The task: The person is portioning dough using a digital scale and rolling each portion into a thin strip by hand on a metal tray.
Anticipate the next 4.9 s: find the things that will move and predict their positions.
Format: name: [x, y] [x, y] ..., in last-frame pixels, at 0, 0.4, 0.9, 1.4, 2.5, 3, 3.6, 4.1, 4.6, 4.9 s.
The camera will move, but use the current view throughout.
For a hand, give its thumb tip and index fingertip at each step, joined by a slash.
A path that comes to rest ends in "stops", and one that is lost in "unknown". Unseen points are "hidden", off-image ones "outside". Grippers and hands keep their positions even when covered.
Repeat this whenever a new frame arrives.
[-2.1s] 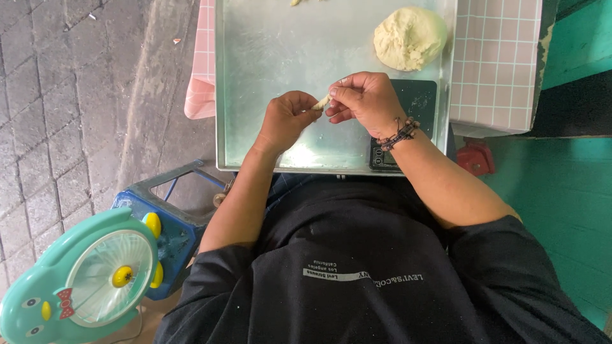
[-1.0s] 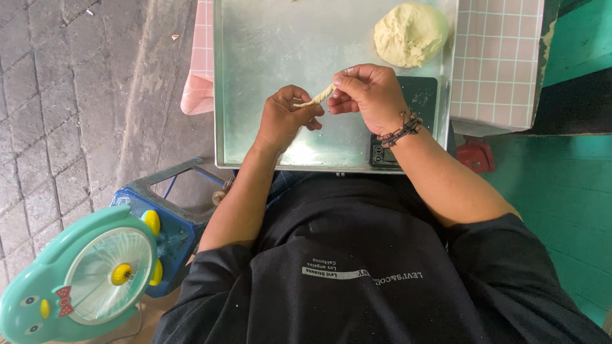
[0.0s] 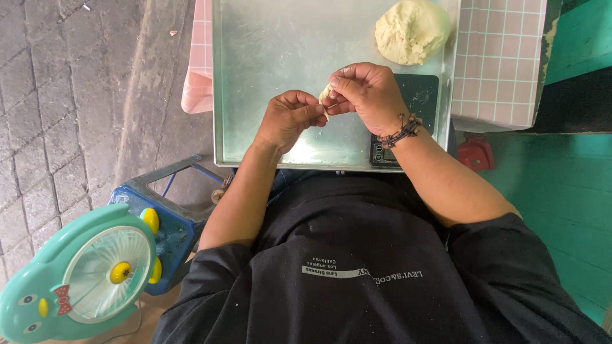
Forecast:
left hand: [320, 108]/[316, 105] [324, 110]/[324, 99] [319, 109]/[321, 103] [318, 107]/[317, 96] [316, 105]/[309, 102] [321, 109]/[320, 100] [320, 107]/[315, 102] [321, 108]/[317, 93] [315, 103]/[317, 91] [318, 105]/[313, 88]
right hand: [331, 82]/[330, 82] [331, 81]/[330, 82] [336, 75]/[335, 79] [335, 75]/[334, 80] [336, 74]/[334, 78] [338, 72]/[337, 76] [336, 74]/[335, 77] [333, 78]/[331, 80] stops

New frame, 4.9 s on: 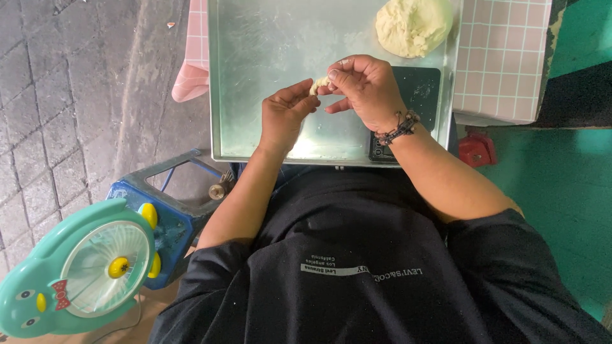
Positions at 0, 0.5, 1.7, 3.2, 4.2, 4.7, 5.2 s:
twisted dough strip: [319, 83] [323, 84] [326, 88] [319, 85] [349, 0] outside outside
left hand: [317, 100]/[312, 82] [304, 98]/[308, 89] [310, 107]/[309, 99] [296, 102]/[299, 98] [329, 29]/[325, 46] [325, 11]/[336, 12] outside/[335, 4]
right hand: [328, 75]/[329, 74] [339, 68]/[340, 73] [340, 70]/[342, 75] [337, 77]/[336, 74] outside outside outside

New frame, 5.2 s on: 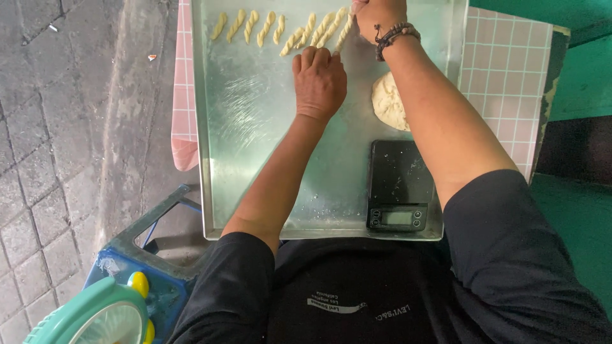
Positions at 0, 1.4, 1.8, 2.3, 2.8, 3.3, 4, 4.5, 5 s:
twisted dough strip: [344, 32] [339, 43] [339, 43] [339, 43] [339, 43] [339, 43] [339, 43] hidden hidden
small piece of dough: hidden hidden hidden hidden hidden hidden [430, 117] [417, 167] [403, 155]
left hand: [330, 63]/[333, 69] [218, 127]/[211, 120] stops
right hand: outside/[365, 4] [401, 96]/[411, 106] [404, 97]/[397, 86] [400, 87]/[400, 88] [410, 109]/[404, 84] [406, 92]/[408, 107] [429, 109]/[430, 109] [420, 175]/[406, 162] [407, 156]/[399, 142]

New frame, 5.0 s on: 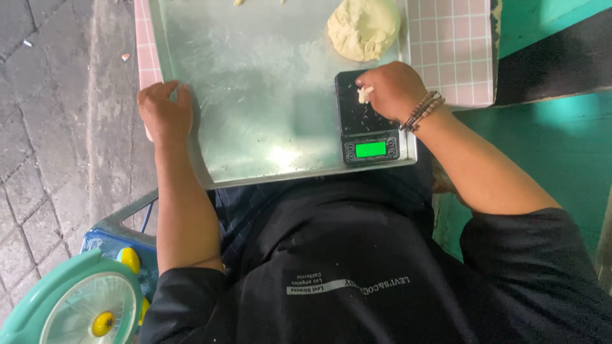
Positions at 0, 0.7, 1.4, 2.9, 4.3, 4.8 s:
left hand: [180, 88]/[177, 84] [181, 87]/[177, 83] [180, 87]/[178, 83] [180, 87]/[181, 84] [265, 80]/[264, 53] [367, 193]/[379, 100]
right hand: [368, 93]/[359, 83] [364, 92]/[362, 90] [361, 57]/[365, 43] [383, 49]/[395, 68] [295, 99]/[281, 96] [382, 64]/[321, 31]

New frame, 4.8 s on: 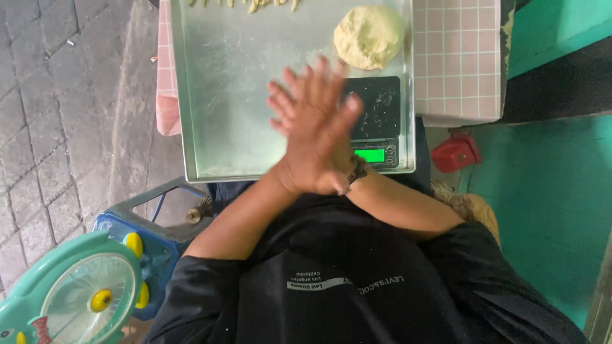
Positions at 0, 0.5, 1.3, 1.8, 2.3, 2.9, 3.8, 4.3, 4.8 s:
left hand: [345, 191]/[357, 101] [319, 139]/[309, 55] [340, 161]/[334, 82] [346, 180]/[356, 97] [316, 132]/[300, 55] [342, 154]/[331, 78] [339, 151]/[328, 77] [330, 144]/[307, 74] [363, 180]/[354, 104]
right hand: [371, 70]/[318, 37] [359, 85]/[288, 57] [332, 95]/[290, 72] [350, 93]/[302, 69] [335, 90]/[276, 75] [367, 182]/[358, 103] [347, 82]/[288, 67] [347, 80]/[284, 60] [335, 87]/[286, 63]

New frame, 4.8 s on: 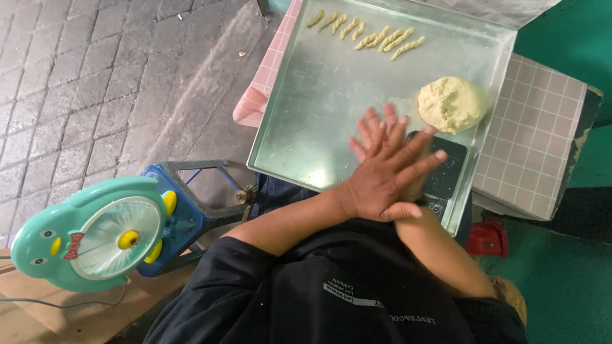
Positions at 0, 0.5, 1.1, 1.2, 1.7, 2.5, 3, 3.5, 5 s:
left hand: [425, 223]/[444, 154] [421, 196]/[437, 130] [424, 199]/[444, 132] [426, 219]/[452, 155] [414, 180]/[429, 115] [410, 179]/[422, 119] [420, 209]/[436, 148] [421, 200]/[437, 134] [421, 207]/[437, 144]
right hand: [435, 135]/[394, 100] [474, 179]/[449, 114] [452, 127]/[408, 92] [451, 127]/[404, 91] [438, 133]/[393, 99] [432, 126]/[376, 102] [451, 135]/[405, 98] [428, 131]/[392, 100] [422, 131]/[379, 103]

